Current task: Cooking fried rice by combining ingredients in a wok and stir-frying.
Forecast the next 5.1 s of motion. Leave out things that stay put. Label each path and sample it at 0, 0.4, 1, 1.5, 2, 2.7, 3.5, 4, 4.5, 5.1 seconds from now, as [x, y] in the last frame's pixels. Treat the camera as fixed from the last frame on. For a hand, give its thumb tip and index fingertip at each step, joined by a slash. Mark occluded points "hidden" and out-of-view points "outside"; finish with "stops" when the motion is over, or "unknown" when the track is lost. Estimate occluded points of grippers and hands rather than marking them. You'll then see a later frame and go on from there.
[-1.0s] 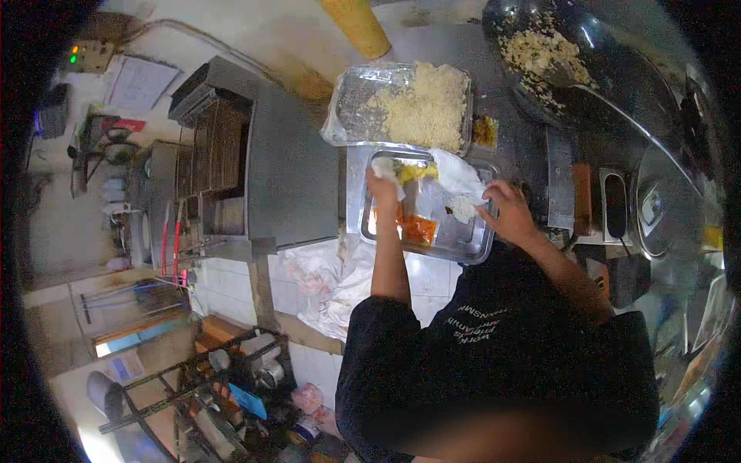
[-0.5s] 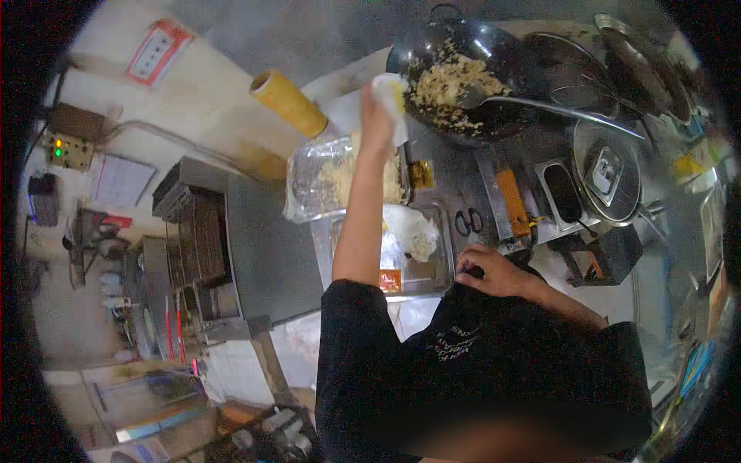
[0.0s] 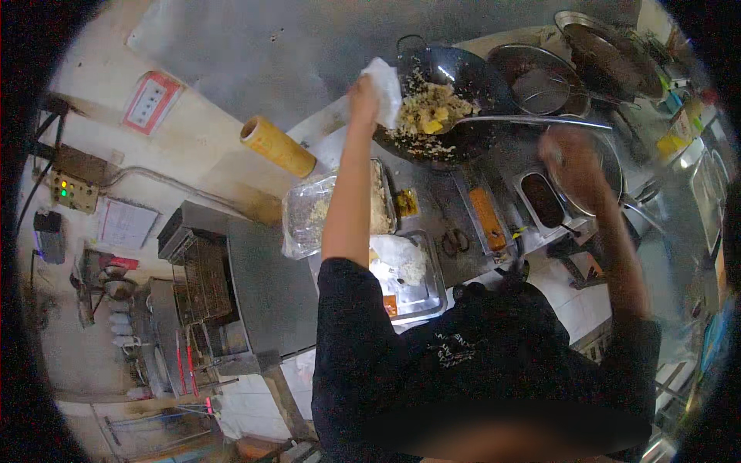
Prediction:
long metal spatula: [523, 119] [523, 119] [504, 116] [538, 110] [510, 98] [500, 125] [487, 105] [528, 96] [511, 100] [519, 110]
small white plastic bag: [386, 90] [317, 274] [341, 217] [372, 148] [368, 134] [357, 293] stops
large clump of yellow food pieces: [434, 120] [434, 120] [460, 121] [484, 125] [438, 114] [440, 135] [406, 105] [430, 126] [424, 118] [422, 120]
small handful of yellow food pieces: [349, 267] [349, 267] [360, 261] hidden hidden [448, 117] hidden hidden hidden hidden
fried rice mixture: [431, 110] [431, 110] [431, 110] [431, 110] [432, 109] [429, 124] [417, 106] [432, 117] [446, 107] [433, 114]
left hand: [372, 79]/[372, 80] [314, 284]/[306, 280] [369, 258]/[361, 258] [357, 143]/[361, 143] [360, 131]/[357, 125] [462, 280]/[463, 281] [501, 256]/[503, 262] [489, 258]/[495, 267] [451, 237]/[461, 227] [476, 203]/[481, 203]
right hand: [548, 152]/[551, 144] [553, 118]/[549, 109] [585, 109]/[577, 93] [606, 94]/[597, 75] [573, 95]/[576, 86] [564, 103]/[567, 90] [532, 114]/[536, 114] [564, 74]/[569, 66] [513, 121]/[515, 119] [532, 112]/[539, 108]

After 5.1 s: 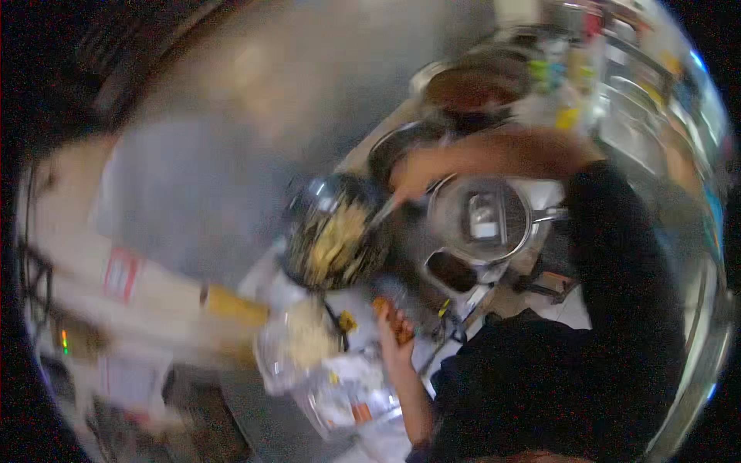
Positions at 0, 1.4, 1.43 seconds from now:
left hand: [384, 307]/[392, 304] [393, 298]/[403, 293] [393, 297]/[403, 292]
right hand: [401, 204]/[411, 193] [425, 201]/[432, 197] [420, 196]/[427, 191]

